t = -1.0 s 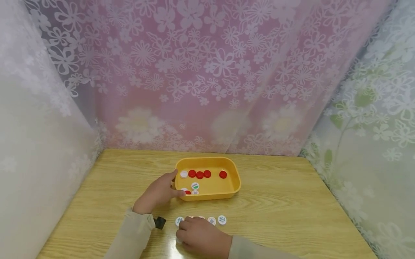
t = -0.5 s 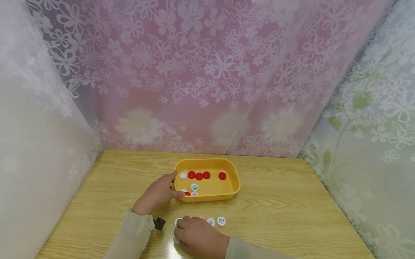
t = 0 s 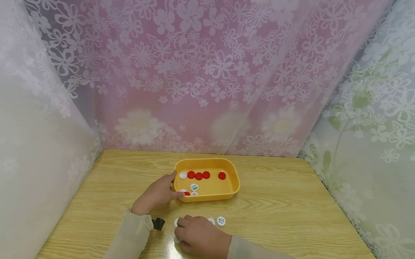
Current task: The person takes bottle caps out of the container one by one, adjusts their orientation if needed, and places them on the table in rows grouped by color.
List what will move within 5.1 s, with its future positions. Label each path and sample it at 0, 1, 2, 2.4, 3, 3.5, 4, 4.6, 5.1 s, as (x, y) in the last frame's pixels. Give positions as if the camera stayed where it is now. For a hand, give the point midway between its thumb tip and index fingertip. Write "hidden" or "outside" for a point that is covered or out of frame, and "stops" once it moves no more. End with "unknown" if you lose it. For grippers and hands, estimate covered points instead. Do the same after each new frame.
white bottle cap with green logo: (195, 187) (195, 187) hidden hidden hidden (192, 180) (190, 236) (186, 234) (188, 233)
right hand: (183, 238) (199, 186) (197, 185) (196, 184) (195, 184) (197, 184) (197, 234) (195, 238) (195, 230)

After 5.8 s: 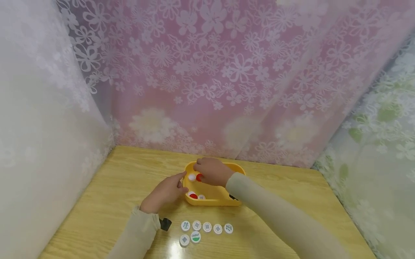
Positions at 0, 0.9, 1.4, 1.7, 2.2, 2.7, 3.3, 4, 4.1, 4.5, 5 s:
white bottle cap with pink logo: (192, 177) hidden hidden hidden hidden (197, 189) (210, 250) (206, 238) stops
right hand: (202, 175) (195, 179) (195, 180) (197, 181) (199, 188) (201, 194) (214, 252) (213, 245) (213, 245) (214, 238) (213, 195)

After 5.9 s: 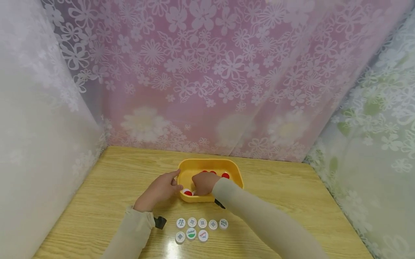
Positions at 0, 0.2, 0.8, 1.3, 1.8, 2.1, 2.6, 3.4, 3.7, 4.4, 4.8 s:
white bottle cap with QR code: (195, 193) (195, 193) hidden hidden hidden hidden hidden hidden (203, 178) (214, 240) (215, 237)
right hand: (200, 192) (200, 192) (207, 189) (209, 190) (208, 190) (208, 189) (208, 189) (206, 189) (209, 184) (222, 243) (221, 243)

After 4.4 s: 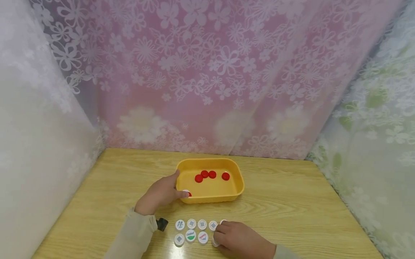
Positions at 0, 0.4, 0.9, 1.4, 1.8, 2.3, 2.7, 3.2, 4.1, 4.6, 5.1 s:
plain white bottle cap: (186, 191) (186, 191) (186, 191) (186, 191) hidden hidden hidden (194, 182) (231, 226) (225, 237) (225, 238)
right hand: (221, 244) (221, 244) (213, 204) (203, 181) (194, 187) (191, 193) (190, 192) (198, 182) (233, 227) (230, 243) (231, 233)

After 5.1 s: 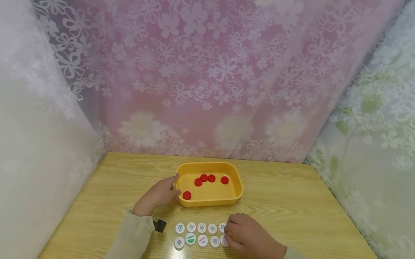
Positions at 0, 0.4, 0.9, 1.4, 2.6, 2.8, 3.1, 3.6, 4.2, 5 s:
red bottle cap: (224, 180) (224, 180) (223, 181) (223, 182) (220, 181) (220, 181) (219, 182) (218, 185) (218, 178) outside
right hand: (229, 235) (231, 185) (230, 180) (229, 181) (224, 184) (224, 184) (224, 184) (224, 186) (219, 186) outside

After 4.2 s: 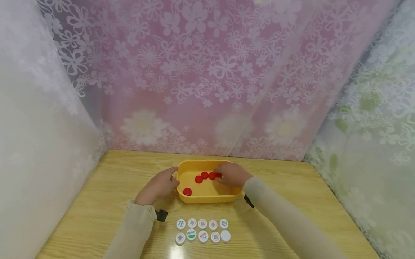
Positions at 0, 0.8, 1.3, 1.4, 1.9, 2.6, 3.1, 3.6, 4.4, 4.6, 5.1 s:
red bottle cap: (219, 175) (179, 256) (178, 251) (179, 251) (176, 254) stops
red bottle cap: (212, 176) (212, 176) (212, 176) (212, 176) (212, 176) (209, 178) (207, 179) (206, 179) (205, 179) (199, 171) outside
right hand: (219, 182) outside (183, 255) (184, 252) (214, 174) (216, 179) (211, 180) (212, 181) (210, 180) (204, 178) outside

